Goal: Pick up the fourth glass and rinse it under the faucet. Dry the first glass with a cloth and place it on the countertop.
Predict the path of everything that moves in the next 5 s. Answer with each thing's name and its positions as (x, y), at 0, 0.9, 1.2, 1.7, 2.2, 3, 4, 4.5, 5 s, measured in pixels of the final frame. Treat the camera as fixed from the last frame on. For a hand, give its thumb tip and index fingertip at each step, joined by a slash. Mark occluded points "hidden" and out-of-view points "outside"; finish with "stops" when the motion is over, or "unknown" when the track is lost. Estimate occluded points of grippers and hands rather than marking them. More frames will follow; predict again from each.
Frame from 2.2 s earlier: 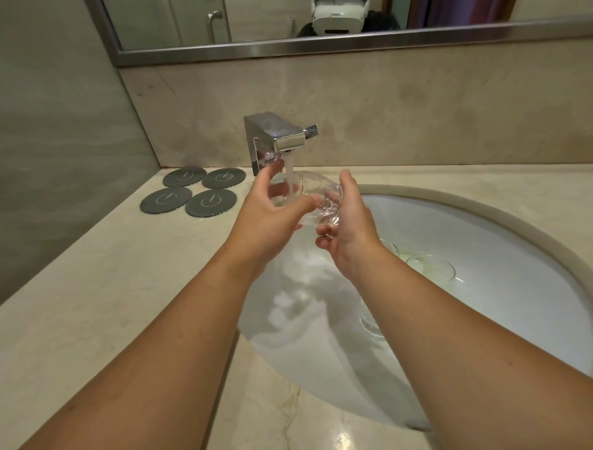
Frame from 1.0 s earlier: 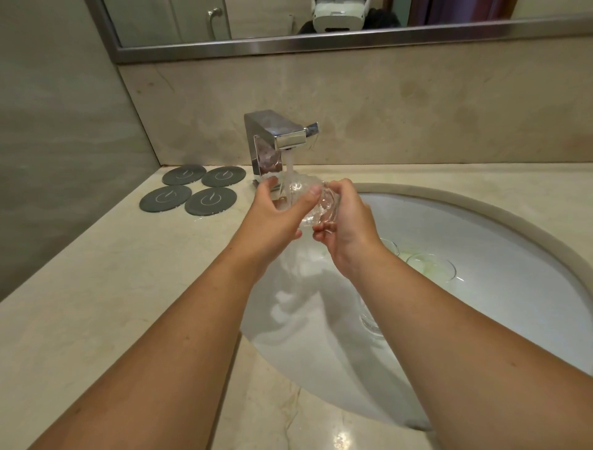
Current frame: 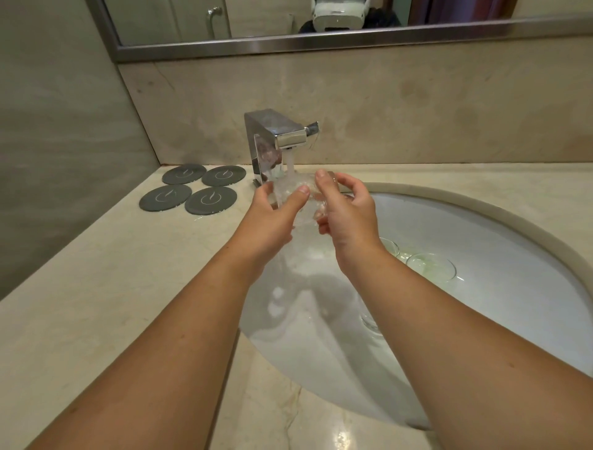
clear drinking glass: (302, 196) (318, 213) (300, 215) (301, 217) (313, 216) (537, 254) (493, 243) (488, 224) (498, 239)
dark blue cloth: hidden hidden outside outside outside outside (561, 217) (467, 231) (463, 233)
left hand: (311, 184)/(287, 180) (318, 200)/(307, 202) (309, 193)/(287, 196) (313, 204)/(288, 186) (321, 194)/(301, 198) outside/(533, 239) (547, 266)/(495, 210) (525, 255)/(486, 201) (543, 261)/(493, 218)
right hand: (319, 170)/(331, 177) (332, 165)/(348, 181) (329, 170)/(327, 186) (318, 125)/(316, 118) (334, 155)/(337, 144) (555, 235)/(580, 182) outside (578, 184)/(547, 163) (561, 197)/(537, 197)

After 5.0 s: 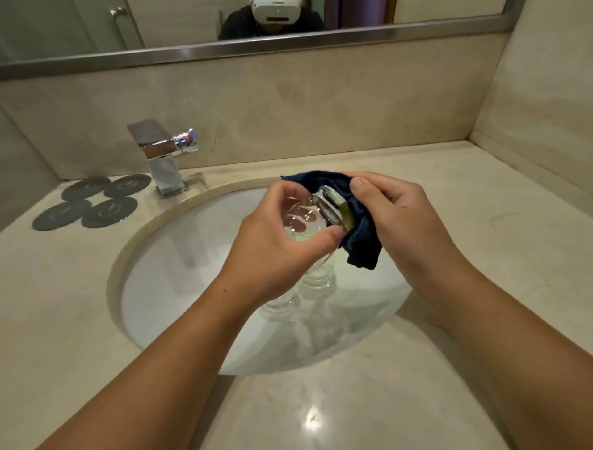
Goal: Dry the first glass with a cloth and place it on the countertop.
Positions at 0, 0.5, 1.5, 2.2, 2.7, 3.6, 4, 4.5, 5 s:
clear drinking glass: (313, 219) (293, 202) (302, 209) (268, 184) (269, 181) (271, 179) (268, 168) (252, 167) (261, 167)
dark blue cloth: (350, 213) (337, 222) (352, 230) (305, 209) (306, 210) (314, 227) (308, 223) (295, 202) (298, 230)
left hand: (339, 232)/(313, 203) (309, 191)/(291, 187) (321, 220)/(300, 193) (253, 175)/(266, 169) (256, 166)/(264, 159) (264, 160)/(280, 165) (242, 145)/(261, 159) (254, 153)/(269, 165) (253, 151)/(267, 167)
right hand: (356, 180)/(332, 183) (348, 185)/(330, 166) (348, 188)/(323, 186) (289, 174)/(285, 138) (291, 185)/(284, 148) (307, 171)/(292, 146) (297, 174)/(298, 139) (275, 192)/(267, 152) (294, 177)/(288, 153)

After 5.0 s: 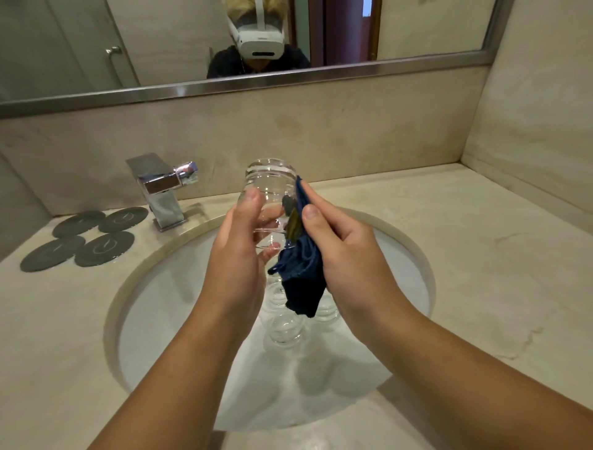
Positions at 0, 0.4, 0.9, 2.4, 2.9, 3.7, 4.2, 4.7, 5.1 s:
clear drinking glass: (271, 200) (274, 195) (271, 192) (266, 196) (279, 205) (278, 206) (277, 213) (275, 207) (276, 201)
dark blue cloth: (300, 258) (299, 265) (303, 244) (294, 259) (305, 262) (304, 260) (308, 255) (305, 250) (304, 265)
left hand: (264, 185)/(275, 200) (254, 185)/(286, 192) (263, 179)/(256, 155) (249, 177)/(251, 184) (277, 188)/(278, 205) (258, 183)/(272, 192) (271, 183)/(269, 184) (251, 179)/(265, 195) (258, 181)/(258, 179)
right hand: (304, 209)/(296, 184) (306, 209)/(287, 195) (305, 204)/(298, 170) (296, 214)/(290, 189) (310, 208)/(284, 201) (309, 211)/(288, 199) (311, 207)/(299, 184) (307, 209)/(300, 180) (312, 209)/(283, 206)

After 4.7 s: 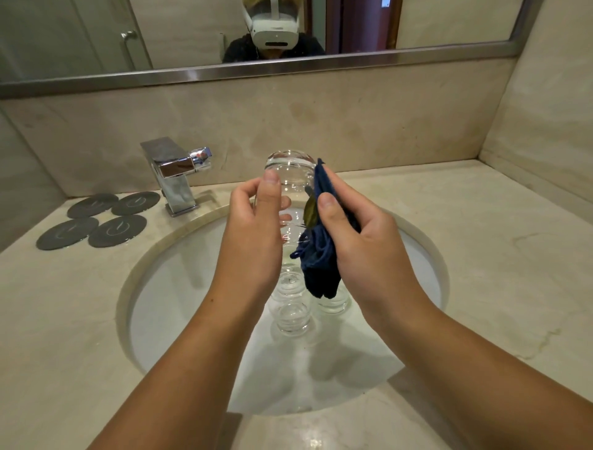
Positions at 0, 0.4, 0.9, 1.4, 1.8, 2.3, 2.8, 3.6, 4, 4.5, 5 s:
clear drinking glass: (290, 194) (292, 187) (299, 187) (300, 187) (288, 184) (296, 185) (305, 190) (296, 184) (293, 192) (247, 190) (294, 176)
dark blue cloth: (319, 239) (317, 254) (322, 246) (327, 237) (310, 264) (325, 238) (325, 249) (320, 245) (337, 222) (327, 225) (318, 262)
left hand: (268, 164)/(280, 182) (276, 166)/(275, 165) (264, 161)/(290, 170) (299, 158)/(287, 160) (265, 168)/(276, 163) (259, 161)/(276, 148) (275, 171)/(288, 164) (295, 166)/(296, 176) (310, 173)/(304, 191) (241, 162)/(248, 178) (309, 166)/(296, 195)
right hand: (323, 197)/(317, 168) (327, 198)/(299, 194) (333, 195)/(310, 184) (336, 188)/(322, 166) (317, 205)/(289, 211) (333, 192)/(321, 170) (333, 194)/(309, 188) (332, 194)/(309, 180) (343, 182)/(327, 158) (327, 202)/(311, 169) (309, 238)/(272, 182)

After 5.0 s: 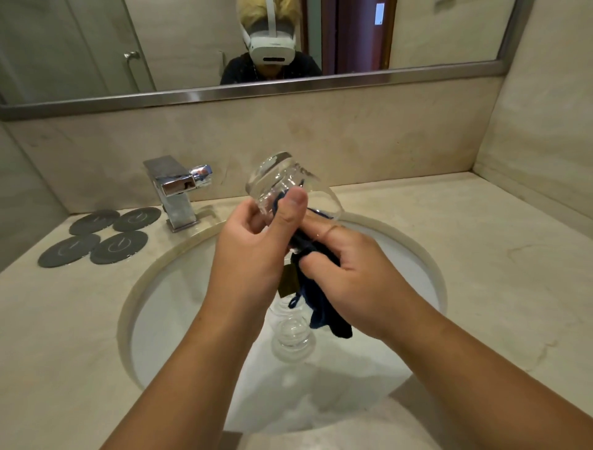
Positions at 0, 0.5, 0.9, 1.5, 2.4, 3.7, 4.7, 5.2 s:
clear drinking glass: (293, 195) (298, 197) (299, 194) (302, 197) (296, 203) (306, 197) (312, 197) (305, 196)
dark blue cloth: (317, 278) (339, 287) (327, 285) (337, 285) (328, 289) (341, 286) (345, 277) (341, 282)
left hand: (307, 187)/(295, 212) (290, 208)/(304, 200) (314, 214)/(306, 203) (303, 211)/(304, 193) (311, 207)/(294, 186) (316, 211)/(279, 168) (303, 206)/(301, 175) (301, 203)/(297, 187)
right hand: (308, 255)/(271, 201) (303, 259)/(277, 202) (286, 262)/(271, 204) (302, 261)/(283, 202) (285, 269)/(269, 219) (301, 274)/(294, 241) (311, 247)/(294, 234) (293, 253)/(292, 226)

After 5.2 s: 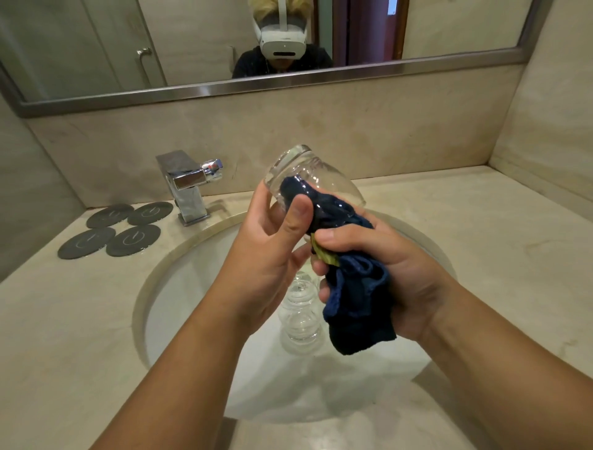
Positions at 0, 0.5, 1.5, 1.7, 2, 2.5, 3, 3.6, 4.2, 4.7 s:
clear drinking glass: (314, 189) (311, 203) (316, 192) (314, 196) (318, 187) (317, 182) (308, 194) (308, 195) (299, 190) (295, 196)
dark blue cloth: (350, 275) (342, 280) (341, 275) (340, 281) (340, 275) (346, 276) (339, 285) (336, 285) (343, 273) (343, 276)
left hand: (311, 196)/(306, 180) (316, 195)/(310, 199) (318, 193)/(297, 161) (328, 192)/(303, 175) (310, 197)/(299, 165) (318, 209)/(311, 177) (332, 195)/(318, 196) (319, 197)/(311, 180) (293, 192)/(305, 184) (314, 217)/(325, 212)
right hand: (302, 246)/(301, 219) (299, 255)/(290, 226) (297, 253)/(284, 210) (296, 259)/(278, 221) (298, 252)/(287, 199) (298, 257)/(293, 188) (289, 267)/(273, 217) (293, 258)/(275, 219) (310, 229)/(287, 204) (307, 236)/(288, 215)

